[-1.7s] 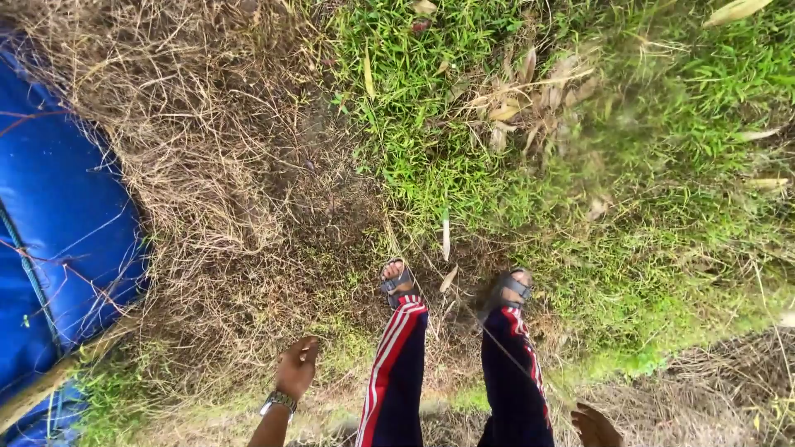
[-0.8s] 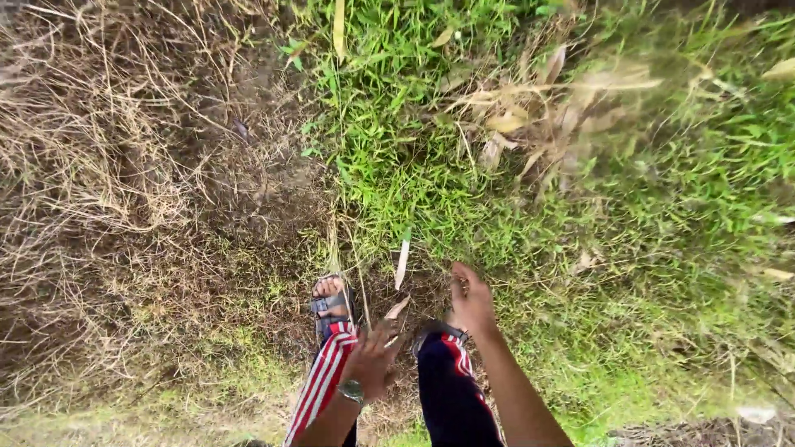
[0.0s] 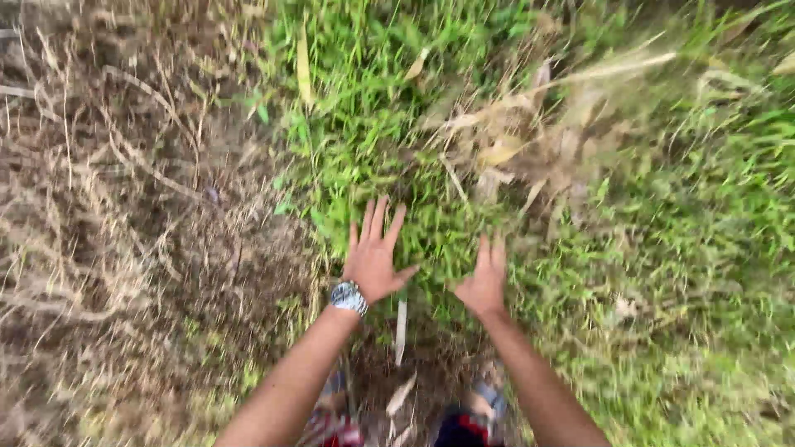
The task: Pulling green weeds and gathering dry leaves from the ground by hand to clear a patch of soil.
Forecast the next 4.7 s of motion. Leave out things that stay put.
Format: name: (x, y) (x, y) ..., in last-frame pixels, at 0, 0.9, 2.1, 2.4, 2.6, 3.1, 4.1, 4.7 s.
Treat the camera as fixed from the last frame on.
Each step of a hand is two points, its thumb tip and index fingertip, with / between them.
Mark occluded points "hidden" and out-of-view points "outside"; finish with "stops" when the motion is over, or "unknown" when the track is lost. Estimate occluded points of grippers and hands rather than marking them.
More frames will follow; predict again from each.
weed clump with muddy roots: (462, 223) (450, 221) (446, 224) (449, 236) (456, 237) (452, 233) (489, 260) (711, 273)
left hand: (419, 267)/(405, 205) (421, 271)/(427, 235) (417, 206)/(399, 193) (425, 217)/(409, 244) (396, 233)/(405, 233) (382, 240)/(391, 247) (408, 247)/(408, 242) (398, 293)/(396, 236)
right hand: (454, 284)/(483, 231) (436, 237)/(434, 220) (457, 202)/(441, 218) (413, 267)/(428, 226) (443, 267)/(431, 230) (461, 258)/(439, 226) (533, 243)/(525, 237) outside

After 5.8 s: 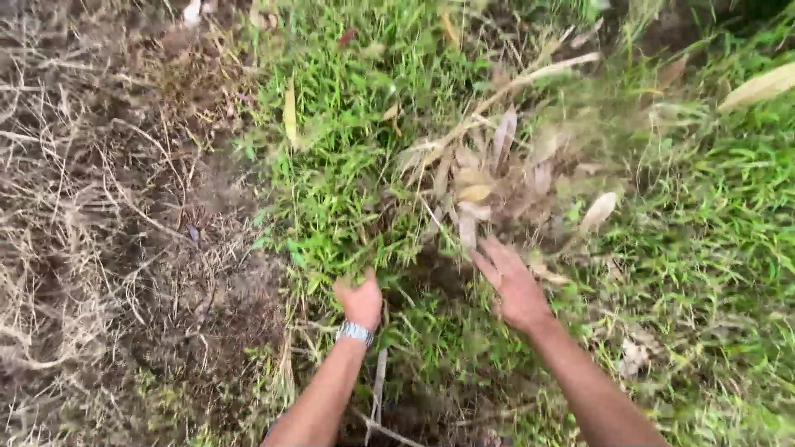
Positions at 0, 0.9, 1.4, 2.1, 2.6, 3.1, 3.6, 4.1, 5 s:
long pale dry leaf blade: (378, 389) (331, 300) (363, 215) (341, 287) (292, 287) (298, 294) (354, 305) (347, 313) (271, 299)
large bunch of green weeds: (348, 248) (354, 196) (376, 120) (323, 147) (177, 237) (253, 232) (370, 203) (321, 199) outside
small weed tuft with roots: hidden hidden hidden hidden hidden (509, 252) (491, 276) (530, 265) (266, 169)
left hand: (374, 269)/(353, 275) (344, 200)/(343, 179) (378, 148)/(369, 119) (329, 158)/(328, 162) (137, 213)/(157, 223) (258, 222)/(256, 204) (367, 220)/(362, 219) (319, 203)/(324, 214) outside
right hand: (494, 291)/(469, 247) (485, 298)/(463, 254) (494, 299)/(461, 256) (491, 289)/(456, 257) (486, 293)/(456, 255) (490, 251)/(478, 263) (474, 276)/(467, 290) (523, 264)/(499, 286) (226, 139)/(217, 182)

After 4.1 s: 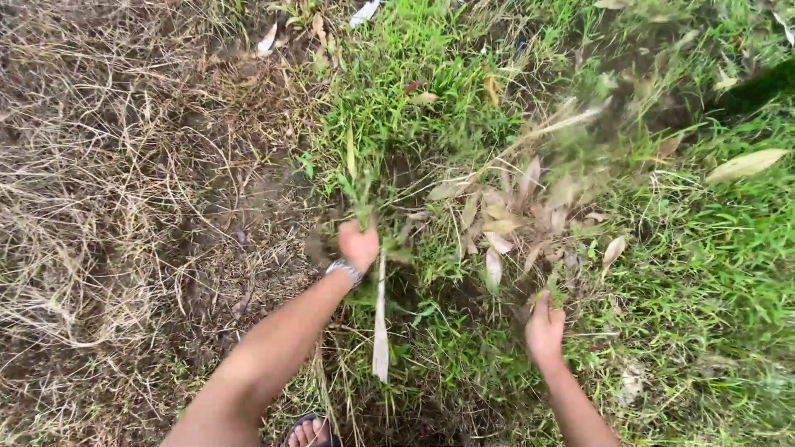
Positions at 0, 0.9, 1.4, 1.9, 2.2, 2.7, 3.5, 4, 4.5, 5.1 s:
long pale dry leaf blade: (380, 323) (305, 301) stops
large bunch of green weeds: (363, 217) (4, 240) (68, 226) (172, 214) (169, 223) stops
small weed tuft with roots: (547, 296) (349, 184) (264, 109) (267, 208) (267, 208) (270, 228) (116, 288) (96, 276) stops
left hand: (372, 219)/(372, 230) outside outside (113, 227)/(77, 207) (295, 212)/(275, 177) (276, 208)/(238, 234) (118, 251)/(114, 277) (316, 203)/(317, 194) (453, 252)/(453, 218) (465, 395)/(494, 333)
right hand: (545, 292)/(523, 310) (345, 156)/(335, 189) (244, 61)/(228, 101) (281, 215)/(269, 185) (438, 225)/(434, 204) (480, 285)/(474, 267) (466, 268)/(460, 249) (500, 266)/(503, 245) (571, 313)/(574, 295) (471, 400)/(488, 330)

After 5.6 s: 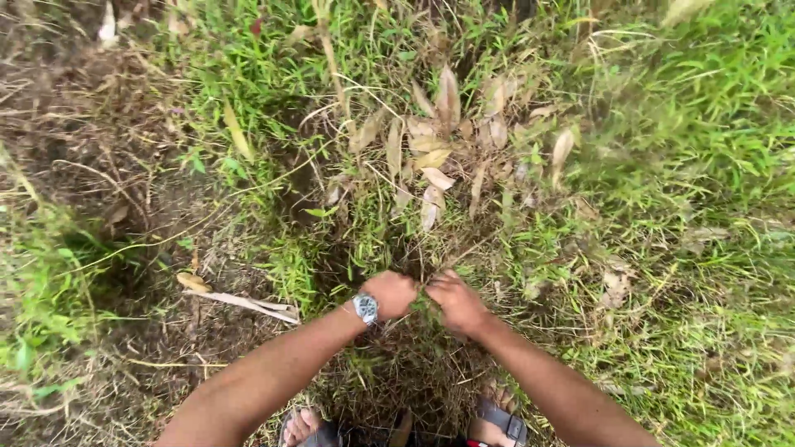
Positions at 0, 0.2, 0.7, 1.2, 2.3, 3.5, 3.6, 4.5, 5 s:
small green grass sprig: (407, 296) (421, 294) (437, 284) (27, 284) outside stops
small green grass tuft: (432, 296) (441, 296) (493, 259) (52, 189) outside stops
long dry tan stalk: (333, 68) (333, 68) (333, 68) hidden hidden (324, 70) (319, 79) (357, 129) (349, 202)
left hand: (409, 306)/(399, 300) (417, 309)/(407, 310) (439, 291)/(417, 312) outside outside (343, 147)/(355, 160) (342, 151)/(358, 178) (345, 177)/(364, 201) (312, 245)/(341, 273)
right hand: (428, 307)/(425, 297) (432, 301)/(437, 310) (463, 278)/(473, 295) outside/(28, 231) (190, 229)/(164, 198) (320, 183)/(327, 162) (331, 187)/(335, 169) (346, 235)/(338, 226) (350, 295)/(336, 290)

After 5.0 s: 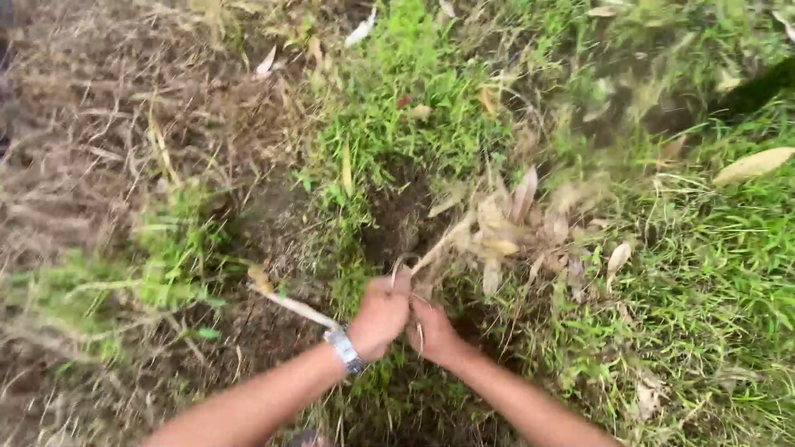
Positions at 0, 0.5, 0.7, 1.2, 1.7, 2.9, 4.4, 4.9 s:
long dry tan stalk: (441, 246) outside outside outside (41, 383) stops
bunch of dry grass stems: hidden hidden hidden (348, 377) (348, 377) (281, 324) (291, 318) (416, 384)
handful of green weeds: hidden hidden hidden hidden (342, 289) (331, 285) (486, 304) (535, 265)
left hand: (404, 273)/(420, 304) outside outside (17, 299)/outside (256, 350)/(271, 298) (276, 322)/(281, 312) (315, 313)/(320, 306) (399, 387)/(404, 336)
right hand: (405, 329)/(394, 321) (10, 270)/outside outside (145, 270)/(128, 246) (438, 260)/(425, 229) (332, 291)/(331, 287) (502, 295)/(507, 309) (529, 257)/(524, 286)

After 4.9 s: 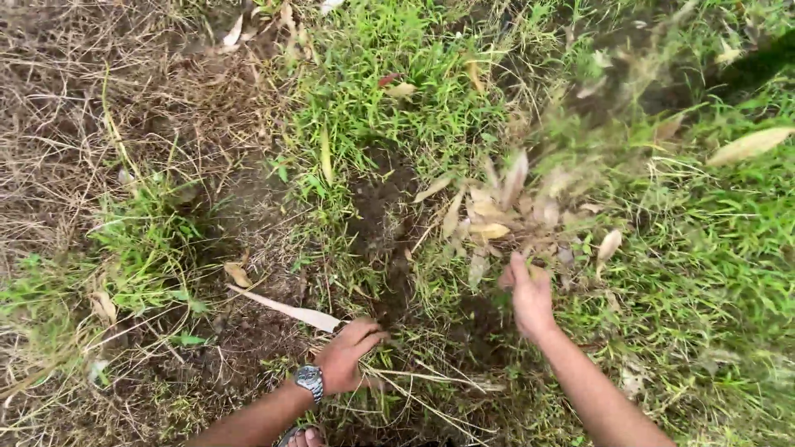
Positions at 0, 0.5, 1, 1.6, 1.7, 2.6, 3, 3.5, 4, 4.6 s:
long pale dry leaf blade: (294, 312) (294, 312) (294, 312) (229, 298) (231, 296) (239, 316) (239, 322) (238, 328) stops
bunch of dry grass stems: (404, 379) (395, 374) (341, 276) (227, 311) (215, 322) (211, 368) (192, 313) outside (3, 323) (138, 382)
handful of green weeds: (522, 267) (500, 282) (492, 285) (433, 243) (419, 242) (466, 264) (429, 258) (298, 222) outside hidden
left hand: (385, 388)/(389, 336) (381, 351)/(372, 361) (343, 299)/(358, 322) (240, 320)/(267, 344) (235, 325)/(256, 330) (256, 375)/(247, 354) (219, 299)/(213, 317) outside outside (176, 248)/(183, 227)
right hand: (516, 256)/(510, 286) (500, 267)/(488, 291) (499, 270)/(495, 294) (429, 228)/(426, 247) (414, 225)/(416, 263) (459, 257)/(466, 294) (431, 235)/(437, 264) (306, 195)/(321, 236) outside (480, 225)/(476, 211)

